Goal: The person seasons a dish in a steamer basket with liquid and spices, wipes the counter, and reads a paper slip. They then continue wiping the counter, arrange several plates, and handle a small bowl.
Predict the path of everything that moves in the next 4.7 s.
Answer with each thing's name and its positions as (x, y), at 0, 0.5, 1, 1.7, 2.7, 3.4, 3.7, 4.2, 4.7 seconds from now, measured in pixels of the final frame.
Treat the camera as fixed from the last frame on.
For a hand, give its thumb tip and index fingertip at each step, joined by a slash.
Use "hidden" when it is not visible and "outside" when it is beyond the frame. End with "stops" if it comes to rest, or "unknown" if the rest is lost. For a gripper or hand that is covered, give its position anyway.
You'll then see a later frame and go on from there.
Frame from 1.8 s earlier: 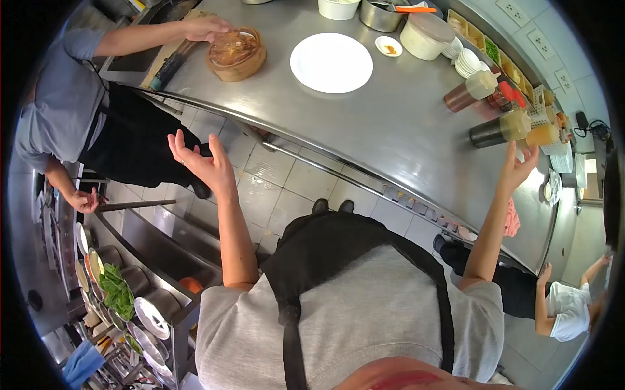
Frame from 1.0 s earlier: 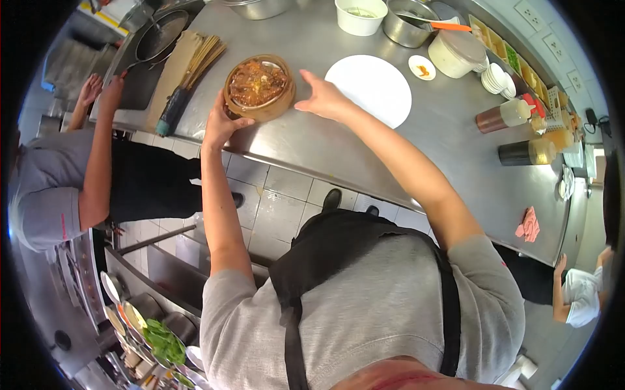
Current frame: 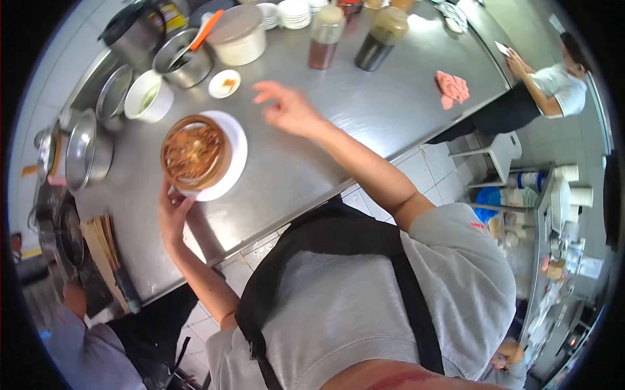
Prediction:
bamboo steamer basket with food: (195, 152) (260, 121) (289, 106) stops
large white plate: (209, 156) (269, 129) (294, 119) stops
squeeze bottle of dark sauce: (381, 40) (378, 38) (352, 80) (350, 76) outside outside stops
squeeze bottle of reddish-brown sauce: (325, 38) (325, 38) (325, 38) (325, 38) (325, 38) (320, 55) (327, 52) (352, 32) (427, 7)
left hand: (192, 194)/(173, 171) (251, 162)/(222, 149) (262, 161)/(237, 151) (237, 183)/(216, 176) (268, 158)/(259, 151) (273, 180)/(253, 174) (271, 179)/(252, 176) (257, 169)/(240, 163) outside
right hand: (267, 110)/(258, 83) (361, 49)/(376, 32) (381, 83)/(356, 57) (380, 89)/(356, 55) (424, 3)/(440, 2) (337, 51)/(314, 31) (342, 36)/(316, 35) (363, 50)/(346, 17) (420, 6)/(430, 0)

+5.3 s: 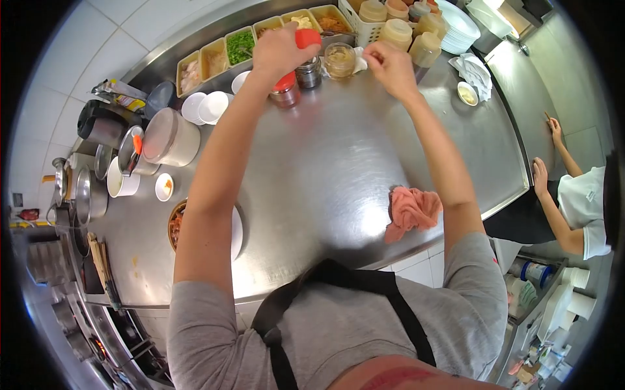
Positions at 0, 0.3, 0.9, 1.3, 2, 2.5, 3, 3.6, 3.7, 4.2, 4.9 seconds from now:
bamboo steamer basket with food: (178, 224) (178, 224) (178, 224) (178, 224) (217, 192) (233, 169) stops
large white plate: (236, 232) (236, 232) (236, 232) (236, 232) (233, 191) (247, 170) stops
red jar lid: (307, 40) (282, 117) (297, 168) (297, 168) (297, 168) (297, 168) (297, 168) (297, 168) (297, 168) (297, 168) (296, 162)
small metal spoon: hidden hidden hidden hidden (306, 52) (321, 50) (301, 50) (211, 179) (213, 183) (292, 72) hidden
left hand: (316, 48)/(293, 32) (292, 124)/(267, 99) (207, 222)/(187, 204) (195, 265)/(194, 256) (211, 228)/(202, 216) (222, 207)/(212, 193) stops
right hand: (367, 54)/(367, 50) (306, 60)/(305, 55) (310, 41)/(309, 40) (304, 53)/(313, 48) (308, 45)/(316, 47) (336, 34)/(336, 40) (307, 32)/(313, 42) (226, 178)/(228, 177) (227, 181)/(229, 180) (307, 59)/(310, 69) (295, 173)/(283, 144)

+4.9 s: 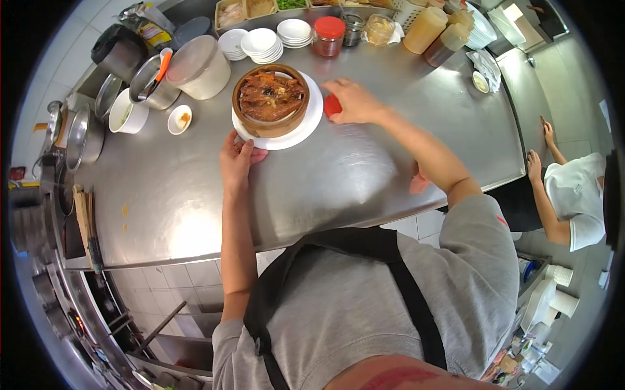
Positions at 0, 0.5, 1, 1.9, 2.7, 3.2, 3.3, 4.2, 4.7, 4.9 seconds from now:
bamboo steamer basket with food: (270, 100) (270, 100) (272, 97) (303, 125) (307, 124) (308, 121) (306, 123) (315, 123) (358, 105) (402, 102)
large white plate: (278, 110) (278, 110) (280, 109) (307, 138) (307, 134) (313, 130) (309, 131) (321, 132) (361, 117) (401, 114)
red jar lid: (333, 105) (347, 14) hidden hidden hidden hidden hidden (349, 16) stops
pink cleaning cloth: (419, 180) (419, 180) (419, 180) (361, 134) (369, 179) (324, 217) (298, 208) (402, 178) (429, 195) (432, 205)
left hand: (249, 137)/(242, 126) (248, 136)/(241, 126) (238, 114)/(240, 97) (266, 119)/(269, 111) (273, 135)/(268, 128) (288, 148)/(287, 147) (284, 152)/(286, 150) (276, 131)/(276, 112) (314, 106)/(314, 89) (362, 97)/(360, 81)
right hand: (335, 113)/(326, 85) (343, 19)/(347, 6) (441, 145)/(445, 143) (340, 97)/(339, 96) (337, 152)/(334, 147) (305, 152)/(305, 149) (317, 147)/(314, 144) (377, 133)/(373, 132) (416, 168)/(413, 165) (415, 177)/(415, 174)

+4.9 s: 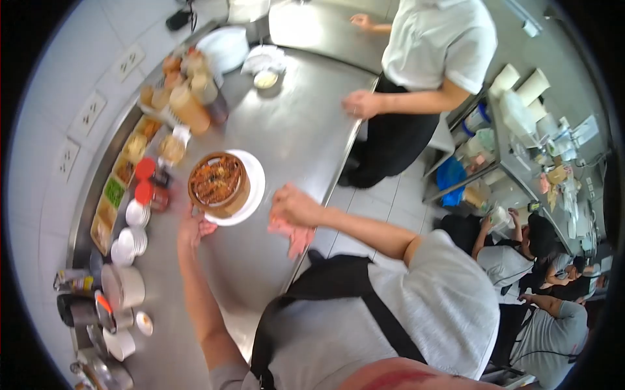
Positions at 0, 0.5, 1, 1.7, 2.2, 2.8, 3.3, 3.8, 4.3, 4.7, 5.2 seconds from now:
bamboo steamer basket with food: (219, 184) (256, 137) (261, 147) (261, 147) (261, 147) hidden hidden hidden hidden hidden hidden
large white plate: (230, 188) (264, 142) (269, 154) (269, 154) (269, 154) hidden hidden hidden hidden hidden hidden
pink cleaning cloth: (293, 232) (295, 220) (295, 221) (279, 198) (213, 323) (213, 387) (245, 357) (291, 207) (291, 209) (293, 219) (293, 219)
left hand: (202, 209)/(195, 196) (237, 155)/(231, 145) (286, 239)/(280, 234) (239, 323)/(228, 317) outside outside (190, 385)/(182, 383) (266, 273)/(261, 262) (315, 210)/(311, 197) (319, 166)/(307, 126) outside
right hand: (280, 216)/(277, 215) (297, 190)/(296, 184) (299, 213)/(293, 208) (256, 221)/(247, 209) (199, 362)/(192, 359) outside (243, 376)/(239, 377) (314, 216)/(304, 211) (312, 200)/(306, 197) (375, 209)/(377, 184) (408, 258)/(413, 251)

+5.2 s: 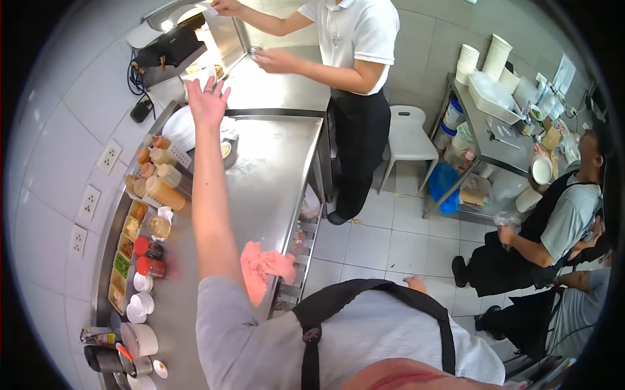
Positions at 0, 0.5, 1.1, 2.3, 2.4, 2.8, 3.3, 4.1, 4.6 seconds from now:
white paper slip: (208, 9) (208, 9) (262, 93) (552, 324) (554, 327) (564, 323) (573, 296) (573, 276) (584, 250)
left hand: (185, 78)/(196, 77) (221, 56)/(233, 62) (246, 91)/(249, 92) (558, 307)/(556, 308) (557, 312)/(554, 314) (558, 315)/(559, 315) (569, 282)/(570, 280) (565, 268)/(565, 268) (572, 249)/(572, 249)
right hand: (398, 286)/(403, 278) (432, 299)/(434, 301) (424, 296)/(427, 299) (541, 334)/(542, 333) (541, 337)/(543, 336) (547, 328)/(549, 327) (560, 311)/(562, 309) (561, 290)/(559, 289) (567, 264)/(565, 262)

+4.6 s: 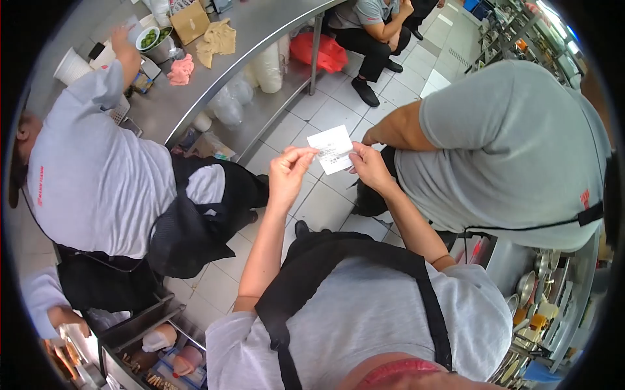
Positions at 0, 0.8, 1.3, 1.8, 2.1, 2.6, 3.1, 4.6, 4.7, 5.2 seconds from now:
white paper slip: (332, 149) (342, 96) (358, 97) (349, 67) (352, 44) (363, 24) (369, 13) (452, 27) (455, 28) (495, 67)
left hand: (312, 153)/(316, 150) (316, 178)/(316, 176) (356, 185)/(367, 167) (347, 178)/(366, 154) (333, 157)/(347, 139) (314, 103)/(337, 107) (304, 72)/(331, 80) (403, 19)/(412, 25) (409, 16)/(416, 22) (442, 21)/(446, 23)
right hand: (350, 152)/(342, 149) (354, 106)/(359, 91) (370, 109)/(375, 91) (361, 77)/(366, 63) (361, 54)/(367, 43) (368, 32)/(377, 26) (373, 19)/(382, 15) (452, 32)/(453, 30) (456, 33)/(456, 31) (495, 70)/(495, 70)

